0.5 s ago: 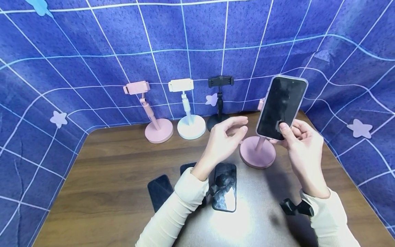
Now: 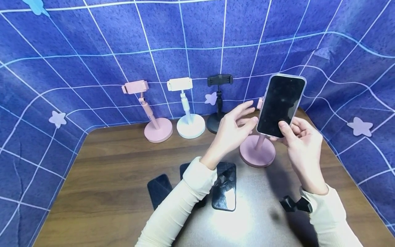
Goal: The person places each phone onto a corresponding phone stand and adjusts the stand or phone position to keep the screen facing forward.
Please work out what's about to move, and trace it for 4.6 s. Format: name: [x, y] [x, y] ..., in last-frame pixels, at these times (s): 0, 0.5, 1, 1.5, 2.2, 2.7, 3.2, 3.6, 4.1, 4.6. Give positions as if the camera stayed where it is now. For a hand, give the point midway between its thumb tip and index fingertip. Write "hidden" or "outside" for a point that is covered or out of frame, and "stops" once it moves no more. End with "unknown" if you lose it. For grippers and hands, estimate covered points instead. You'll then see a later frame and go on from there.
left hand: [251, 110] [258, 103] [261, 99] stops
right hand: [277, 120] [276, 119] [278, 119] [283, 119] [283, 118] [297, 111] [296, 108] [288, 109] [285, 110] [285, 110]

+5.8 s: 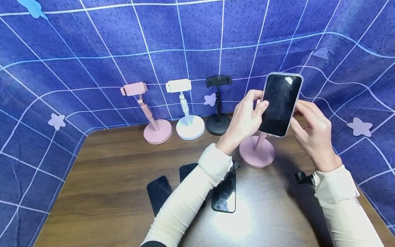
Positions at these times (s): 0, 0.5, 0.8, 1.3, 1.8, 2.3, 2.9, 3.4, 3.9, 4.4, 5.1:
left hand: [261, 98] [261, 98] [260, 98] [260, 98] [261, 99] [262, 98] [261, 100] [259, 116] [257, 128] [245, 142] [224, 145]
right hand: [287, 108] [286, 108] [288, 109] [290, 109] [288, 108] [288, 106] [289, 107] [285, 116] [278, 130] [259, 144] [235, 144]

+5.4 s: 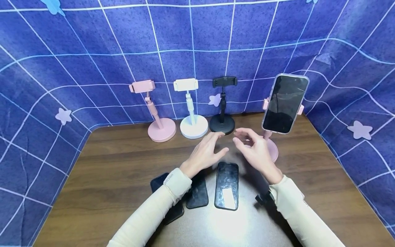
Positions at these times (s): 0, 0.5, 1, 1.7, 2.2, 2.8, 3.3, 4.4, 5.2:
black phone stand: [223, 104] [223, 104] [223, 104] [223, 103] [223, 103] [223, 103] [224, 105] [225, 111] [226, 114]
left hand: [221, 141] [218, 133] [221, 124] [215, 119] [218, 126] [215, 129] [218, 132] [217, 137] [218, 141]
right hand: [231, 135] [225, 121] [223, 109] [220, 99] [218, 99] [218, 102] [218, 104] [219, 112] [220, 115]

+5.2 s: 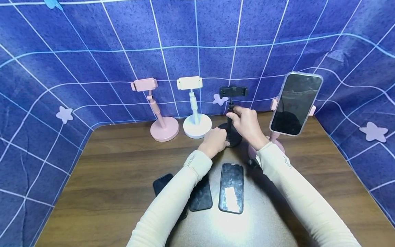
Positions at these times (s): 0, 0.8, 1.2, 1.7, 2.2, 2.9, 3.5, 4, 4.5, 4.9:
left hand: [223, 141] [223, 142] [223, 142] [223, 143] [223, 145] [223, 147] [224, 149] stops

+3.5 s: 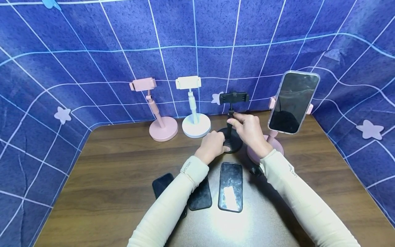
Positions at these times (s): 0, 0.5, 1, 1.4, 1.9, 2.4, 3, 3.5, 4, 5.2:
left hand: [222, 148] [222, 150] [222, 150] [222, 150] [222, 151] [225, 139] [226, 138] [226, 140] stops
right hand: [225, 117] [226, 118] [226, 119] [226, 119] [225, 120] [226, 120] [226, 123] [226, 125] [227, 126] [229, 129]

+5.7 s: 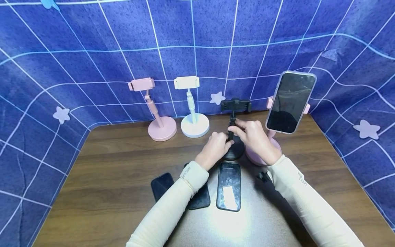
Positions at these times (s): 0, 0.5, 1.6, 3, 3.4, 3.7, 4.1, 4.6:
black smartphone: [229, 187] [229, 187] [229, 187] [230, 186] [230, 185] [230, 178] [230, 164] [226, 154]
left hand: [227, 143] [227, 144] [222, 151] [219, 192] [218, 189] [219, 183] [223, 168] [219, 163]
right hand: [227, 129] [228, 130] [231, 137] [233, 170] [232, 164] [233, 157] [237, 144] [232, 137]

